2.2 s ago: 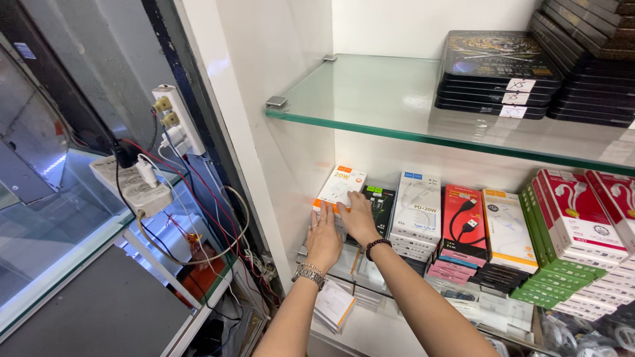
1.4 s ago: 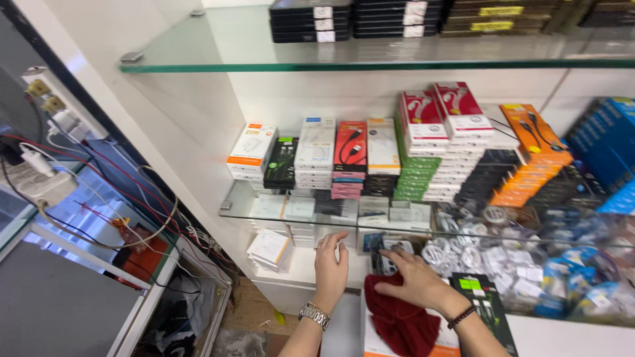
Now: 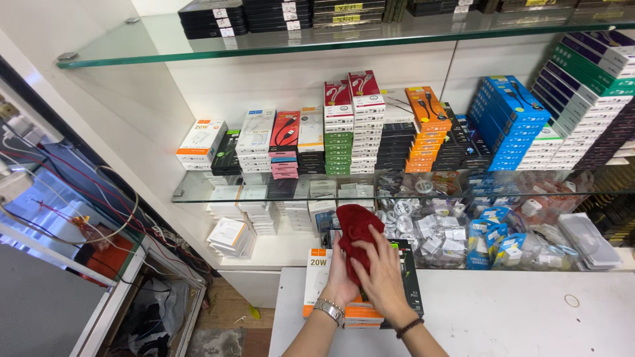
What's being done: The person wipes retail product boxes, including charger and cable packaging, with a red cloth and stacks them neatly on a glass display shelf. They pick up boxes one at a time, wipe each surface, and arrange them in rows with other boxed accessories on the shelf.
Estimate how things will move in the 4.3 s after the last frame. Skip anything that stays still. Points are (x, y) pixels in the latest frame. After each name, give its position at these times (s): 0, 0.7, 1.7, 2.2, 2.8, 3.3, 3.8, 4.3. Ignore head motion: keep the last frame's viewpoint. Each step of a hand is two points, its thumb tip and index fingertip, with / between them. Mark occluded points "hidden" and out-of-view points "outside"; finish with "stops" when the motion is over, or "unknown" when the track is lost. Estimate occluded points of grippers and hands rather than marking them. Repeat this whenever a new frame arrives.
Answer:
red cloth: (358, 236) (379, 238) (345, 284) (313, 232) (313, 232) (313, 232) (342, 267) (390, 270)
black and green cable box: (355, 260) (340, 257) (278, 233) (225, 179) (229, 145) stops
white and orange 20W charger box: (363, 305) (363, 305) (363, 305) (363, 305) (363, 305) (363, 305) (363, 305) (363, 276)
left hand: (337, 232)/(368, 233) (344, 259)/(347, 252) (271, 228)/(262, 221) (217, 204)/(214, 197) (253, 196)/(240, 165) (245, 197)/(222, 172) (337, 242)/(333, 231) (369, 252)/(348, 252)
right hand: (355, 264)/(358, 244) (380, 222)/(385, 215) (331, 246)/(331, 230) (249, 199)/(251, 192) (260, 184)/(263, 179) (317, 199)/(310, 198) (362, 289)/(355, 254) (391, 285)/(402, 259)

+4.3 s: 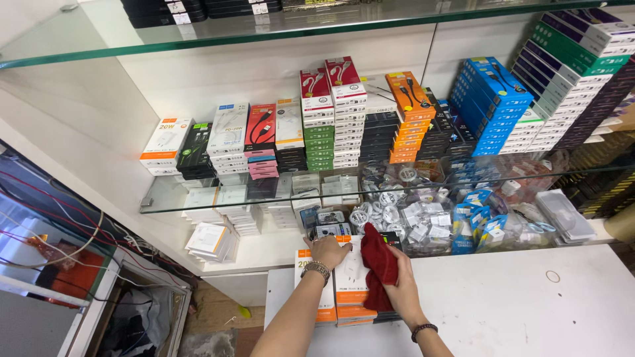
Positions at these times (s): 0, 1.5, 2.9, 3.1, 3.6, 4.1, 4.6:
red cloth: (378, 266) (347, 264) (330, 261) hidden hidden hidden (348, 287)
white and orange 20W charger box: (351, 272) (311, 242) (219, 206) (187, 160) (168, 130) (157, 129) (157, 129)
left hand: (355, 244)/(334, 245) (305, 211)/(291, 202) (198, 200)/(191, 196) (177, 194)/(168, 185) (187, 181)/(171, 152) (188, 181)/(168, 159) (315, 250)/(301, 247)
right hand: (380, 276)/(389, 249) (344, 224)/(329, 229) (243, 220)/(249, 200) (201, 175)/(216, 163) (179, 147)/(188, 133) (190, 159)/(194, 145) (326, 262)/(333, 230)

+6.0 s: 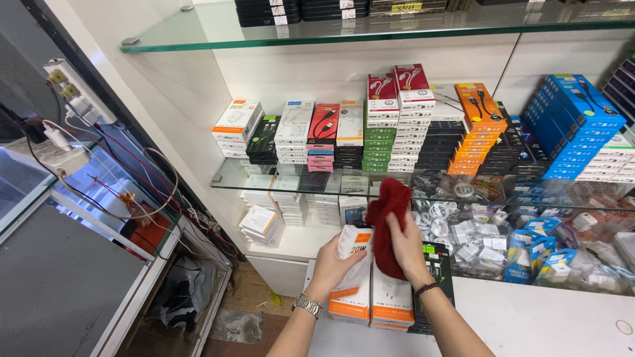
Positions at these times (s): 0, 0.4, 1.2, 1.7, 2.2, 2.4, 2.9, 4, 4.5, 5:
red cloth: (389, 224) (371, 234) (353, 216) (370, 281) hidden hidden hidden (443, 273) (411, 261) (409, 237)
white and orange 20W charger box: (351, 260) (348, 256) (317, 232) (293, 219) (248, 128) (238, 116) (233, 109) stops
black and green cable box: (437, 278) (437, 278) (437, 278) (437, 278) (437, 278) (437, 278) (437, 278) (437, 278) (395, 248) (368, 273)
left hand: (366, 252)/(359, 238) (357, 239)/(353, 229) (306, 221)/(308, 219) (289, 209)/(277, 207) (240, 164)/(225, 147) (252, 167)/(236, 137) (257, 165)/(237, 135) (393, 264)/(388, 246) (395, 236)/(409, 242) (364, 256)/(373, 253)
right hand: (384, 219)/(387, 206) (378, 207)/(367, 207) (345, 240)/(352, 223) (338, 236)/(340, 222) (259, 140)/(272, 136) (252, 127)/(261, 123) (249, 129)/(259, 119) (452, 273)/(464, 259) (407, 272)/(421, 250) (402, 228)/(412, 213)

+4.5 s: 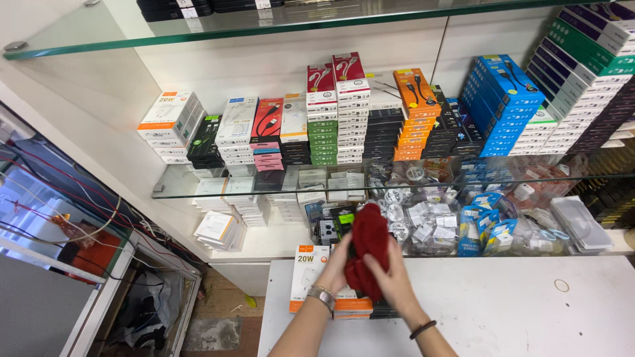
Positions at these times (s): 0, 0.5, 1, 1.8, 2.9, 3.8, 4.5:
red cloth: (367, 248) (363, 225) (350, 226) (327, 273) hidden (347, 286) (402, 265)
black and green cable box: (347, 238) (321, 267) (307, 254) (259, 235) (204, 140) (208, 131) (208, 131)
left hand: (351, 226)/(366, 229) (323, 249)/(332, 244) (310, 237)/(319, 230) (232, 221)/(248, 219) (232, 181)/(215, 160) (316, 239)/(315, 227) (387, 264)/(375, 247)
right hand: (364, 260)/(377, 236) (355, 217)/(366, 200) (350, 207)/(353, 204) (326, 279)/(327, 258) (237, 175)/(243, 167) (331, 283)/(336, 249) (406, 263)/(416, 250)

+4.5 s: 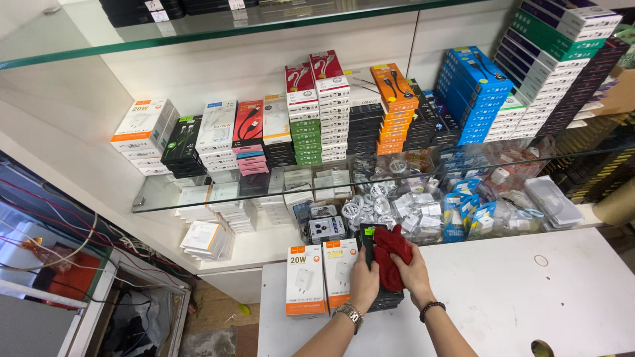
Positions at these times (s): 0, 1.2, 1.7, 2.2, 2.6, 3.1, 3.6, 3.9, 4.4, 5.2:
red cloth: (390, 256) (387, 223) (365, 229) (316, 220) (344, 272) (348, 243) (348, 243) (348, 243) (348, 243) (391, 271)
black and green cable box: (377, 260) (340, 244) (337, 242) (297, 222) (279, 241) (206, 188) (176, 141) (184, 134) stops
left hand: (376, 256)/(363, 241) (342, 229)/(346, 223) (325, 213)/(316, 208) (295, 217)/(293, 208) (258, 217)/(261, 217) (183, 203)/(174, 196) (200, 187)/(188, 169) (203, 185)/(187, 162) (302, 224)/(305, 216) (384, 290)/(379, 264)
right hand: (394, 253)/(403, 240) (388, 210)/(392, 198) (346, 221)/(336, 229) (308, 239)/(316, 214) (331, 265)/(333, 241) (236, 211)/(240, 194) (203, 188)/(199, 167) (206, 174)/(199, 152) (317, 227)/(318, 213) (390, 264)/(396, 251)

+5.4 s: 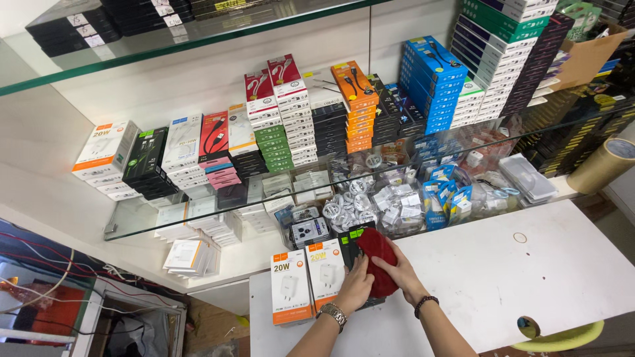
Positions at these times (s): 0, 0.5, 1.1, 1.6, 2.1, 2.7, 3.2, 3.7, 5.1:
red cloth: (379, 261) (351, 242) (345, 221) (344, 215) (345, 205) (307, 224) (318, 276) hidden (336, 276)
black and green cable box: (360, 257) (342, 222) (332, 254) (316, 252) (311, 241) (289, 238) (234, 237) (149, 158) (148, 150)
left hand: (373, 271)/(366, 249) (330, 219)/(357, 221) (342, 248)/(334, 227) (328, 236)/(317, 226) (314, 233)/(312, 228) (279, 219)/(279, 213) (230, 226)/(218, 219) (149, 194)/(141, 186) (314, 241)/(310, 230)
right hand: (373, 258)/(382, 237) (349, 254)/(356, 228) (348, 215)/(353, 201) (348, 207)/(353, 194) (345, 196)/(348, 188) (297, 223)/(301, 210) (279, 240)/(278, 224) (175, 165)/(191, 151) (343, 283)/(334, 256)

